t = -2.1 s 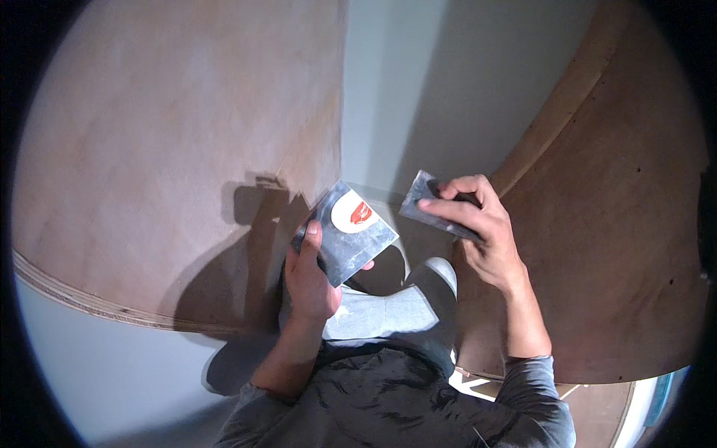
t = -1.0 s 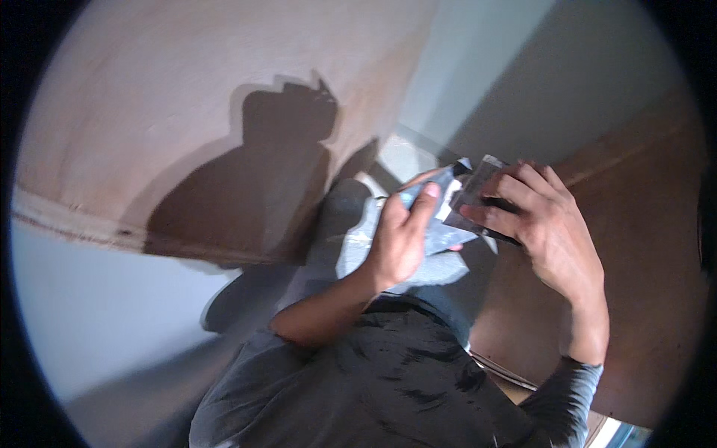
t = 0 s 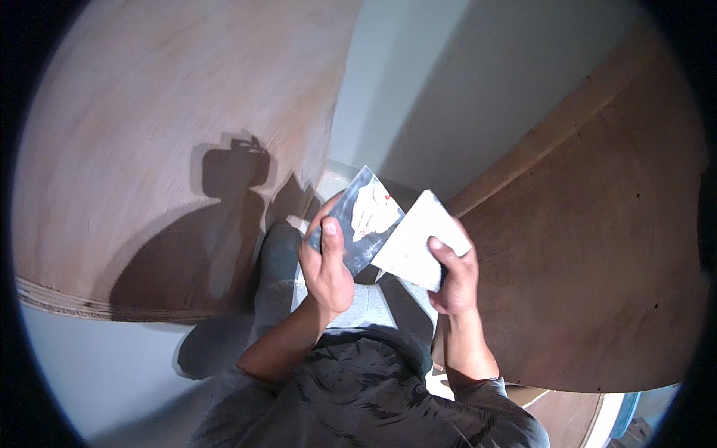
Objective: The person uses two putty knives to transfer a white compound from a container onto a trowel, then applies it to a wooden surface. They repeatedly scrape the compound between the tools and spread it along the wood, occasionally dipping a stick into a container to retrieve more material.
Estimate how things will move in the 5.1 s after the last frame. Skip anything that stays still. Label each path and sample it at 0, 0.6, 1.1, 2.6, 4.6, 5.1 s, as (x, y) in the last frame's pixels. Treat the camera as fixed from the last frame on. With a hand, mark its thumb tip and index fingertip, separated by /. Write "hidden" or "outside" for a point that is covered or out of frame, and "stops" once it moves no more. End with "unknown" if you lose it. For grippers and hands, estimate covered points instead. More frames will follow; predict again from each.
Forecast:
flat rectangular metal putty scraper: (356, 222) (346, 233) (340, 238) (330, 221) (349, 239) (350, 253)
flat rectangular metal putty scraper: (421, 242) (391, 237) (393, 210) (383, 245) (404, 232) (397, 241)
left hand: (330, 220)/(347, 192) (321, 214)/(356, 210) (319, 223)/(339, 212) (305, 225)/(320, 199) (333, 217)/(349, 219) (343, 232)/(358, 233)
right hand: (433, 242)/(430, 216) (395, 262)/(374, 256) (402, 245)/(370, 231) (396, 242)/(393, 216) (417, 255)/(380, 250) (401, 274)/(382, 267)

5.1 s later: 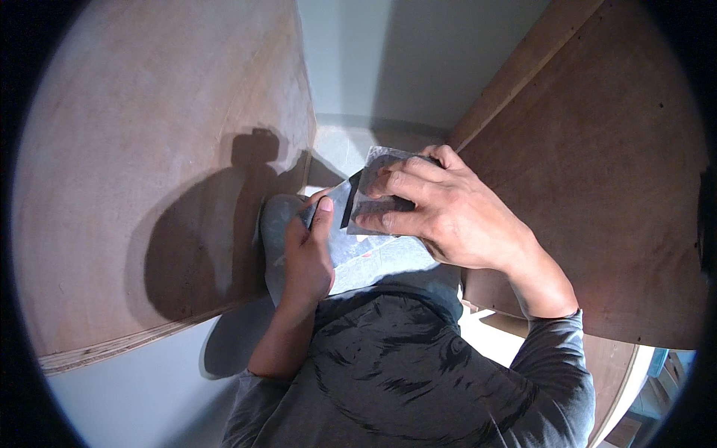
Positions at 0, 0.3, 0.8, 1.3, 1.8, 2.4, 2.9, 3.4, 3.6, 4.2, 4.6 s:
flat rectangular metal putty scraper: (341, 220) (344, 220) (343, 217) (346, 196) (369, 202) (371, 225) (360, 214) (356, 221) (360, 223) (364, 220) (384, 200)
flat rectangular metal putty scraper: (392, 190) (401, 204) (403, 199) (426, 159) (433, 211) (453, 204) (439, 158) (412, 189) (413, 191) (414, 201) (435, 196)
left hand: (324, 199)/(345, 192) (327, 200)/(349, 195) (324, 189)/(352, 185) (301, 181)/(331, 164) (348, 207)/(356, 182) (343, 215)/(368, 203) (321, 196)/(355, 183) (334, 199)/(360, 190) (339, 199)/(365, 191) (347, 196)/(371, 191) (339, 185)/(376, 174)
right hand: (408, 232)/(382, 229) (412, 237)/(388, 234) (418, 231)/(391, 227) (441, 170)/(427, 144) (456, 202)/(438, 182) (474, 222)/(468, 179) (445, 188)/(419, 171) (430, 226)/(395, 218) (424, 230)/(395, 225) (430, 236)/(397, 230) (439, 214)/(446, 201)

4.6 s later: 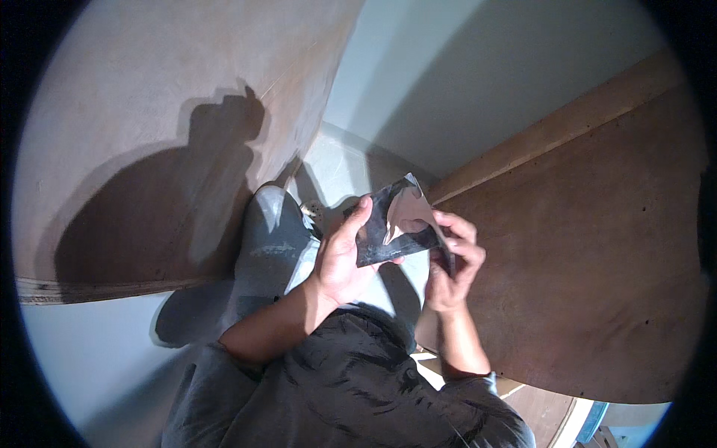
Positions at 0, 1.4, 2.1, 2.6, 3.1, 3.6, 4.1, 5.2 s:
flat rectangular metal putty scraper: (394, 223) (377, 206) (364, 220) (369, 216) (380, 202) (374, 221) (359, 217) (348, 193)
flat rectangular metal putty scraper: (438, 233) (433, 181) (421, 216) (436, 221) (444, 198) (389, 247) (421, 233) (363, 165)
left hand: (360, 196)/(393, 198) (348, 180)/(379, 178) (359, 197)/(377, 197) (360, 191)/(382, 193) (353, 184)/(375, 177) (360, 237)/(386, 221) (339, 242)/(361, 225) (348, 200)/(341, 190)
right hand: (435, 249)/(448, 239) (447, 208)/(425, 177) (423, 246)/(404, 227) (440, 247)/(423, 230) (446, 214)/(446, 189) (410, 233)/(387, 231) (437, 220)/(411, 209) (369, 163)/(362, 157)

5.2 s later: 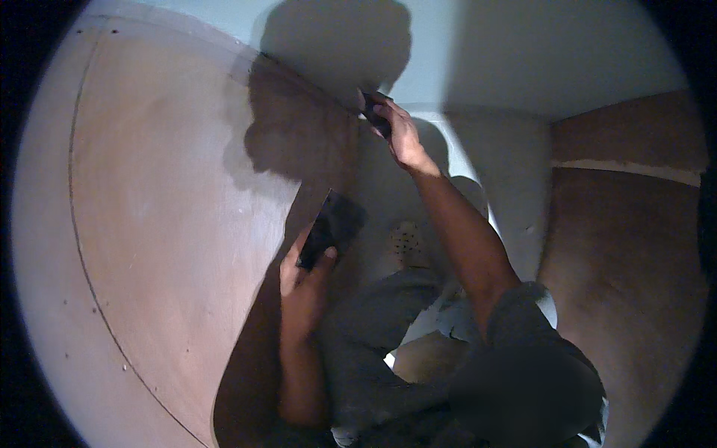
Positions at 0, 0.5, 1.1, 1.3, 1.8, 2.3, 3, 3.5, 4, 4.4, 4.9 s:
flat rectangular metal putty scraper: (332, 228) (330, 236) (331, 234) (331, 233) (332, 228) (322, 220) (387, 394) (373, 350) (304, 266) (320, 275) (307, 288)
flat rectangular metal putty scraper: (374, 113) (353, 118) (344, 125) (345, 125) (345, 142) (371, 144) (479, 384) (466, 344) (419, 170) (378, 148) (340, 149)
left hand: (331, 250)/(323, 225) (330, 253)/(315, 233) (330, 250)/(312, 229) (329, 250)/(314, 233) (331, 243)/(320, 226) (303, 246)/(312, 219) (345, 400)/(375, 380) (354, 354)/(365, 365) (309, 285)/(310, 258) (311, 293)/(312, 266) (298, 304)/(299, 281)
right hand: (378, 106)/(368, 99) (350, 124)/(349, 112) (337, 130)/(344, 112) (337, 132)/(343, 114) (343, 151)/(345, 133) (434, 146)/(373, 117) (508, 405)/(466, 386) (509, 344)/(464, 326) (433, 185)/(417, 170) (379, 161)/(379, 149) (349, 159)/(349, 136)

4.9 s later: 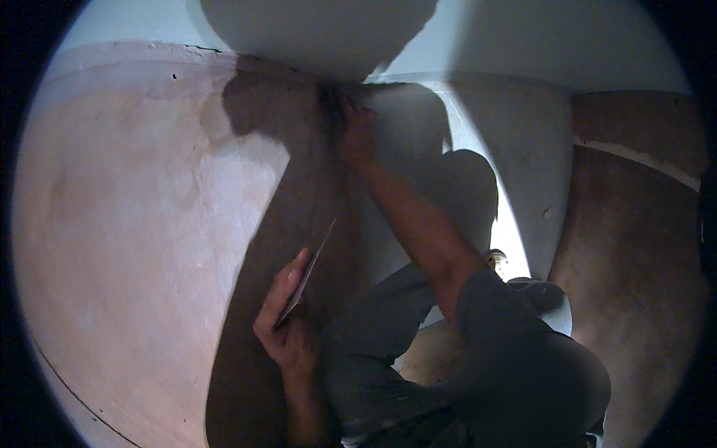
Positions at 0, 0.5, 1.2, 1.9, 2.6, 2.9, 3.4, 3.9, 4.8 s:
flat rectangular metal putty scraper: (306, 274) (307, 274) (302, 272) (304, 266) (286, 270) (350, 374) outside outside outside
flat rectangular metal putty scraper: (332, 109) (326, 102) (322, 108) (327, 100) (361, 145) (519, 237) outside outside outside
left hand: (297, 297)/(295, 267) (295, 304)/(299, 267) (294, 293)/(295, 264) (301, 274)/(298, 250) (293, 287)/(289, 270) (335, 389)/(334, 373) outside outside outside
right hand: (343, 118)/(341, 93) (338, 114)/(334, 86) (335, 121)/(330, 93) (328, 110)/(334, 100) (372, 163)/(371, 147) (503, 274)/(509, 226) unknown

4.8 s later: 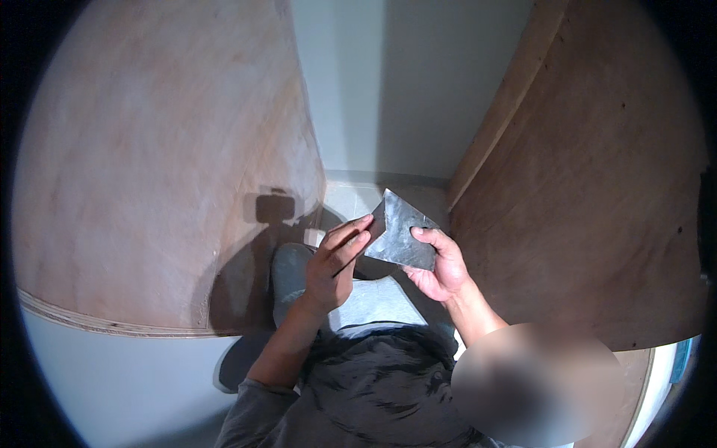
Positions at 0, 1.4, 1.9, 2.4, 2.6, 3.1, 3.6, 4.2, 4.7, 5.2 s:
flat rectangular metal putty scraper: (361, 237) (327, 248) (337, 255) (333, 265) (333, 265) (332, 265) (331, 267) (289, 277) (297, 269) (317, 284)
flat rectangular metal putty scraper: (403, 232) (369, 252) (289, 266) (232, 258) (221, 268) (234, 255) (239, 252) (344, 235) (341, 252) (353, 275)
left hand: (358, 247)/(368, 232) (330, 269)/(335, 247) (322, 274)/(323, 261) (331, 274)/(325, 262) (331, 272)/(330, 267) (330, 274)/(326, 266) (327, 274)/(324, 265) (288, 285)/(284, 265) (298, 280)/(284, 246) (322, 300)/(323, 285)
right hand: (420, 231)/(397, 221) (383, 253)/(363, 239) (291, 270)/(283, 249) (239, 279)/(229, 242) (232, 289)/(223, 249) (242, 278)/(225, 240) (247, 279)/(225, 242) (339, 249)/(345, 215) (335, 263)/(327, 238) (359, 265)/(342, 257)

